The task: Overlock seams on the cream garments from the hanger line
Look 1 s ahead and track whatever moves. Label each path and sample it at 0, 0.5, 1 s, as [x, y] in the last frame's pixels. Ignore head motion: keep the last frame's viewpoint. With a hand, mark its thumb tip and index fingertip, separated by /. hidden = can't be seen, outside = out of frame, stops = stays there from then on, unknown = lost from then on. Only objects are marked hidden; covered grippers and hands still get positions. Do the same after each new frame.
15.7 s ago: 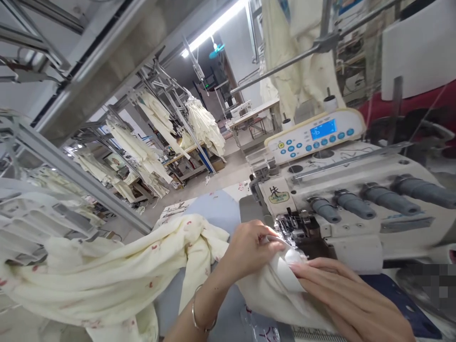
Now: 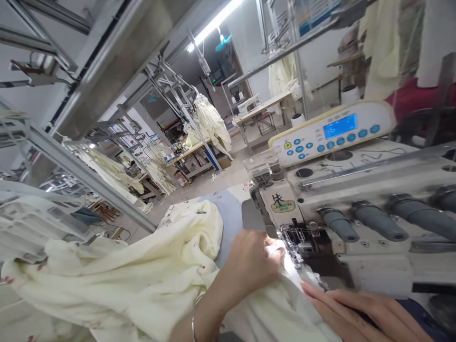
cream garment with red print: [171, 280] [174, 268] [166, 273]
left hand: [276, 251]/[265, 262] [276, 247]/[261, 252] [272, 241]/[263, 237]

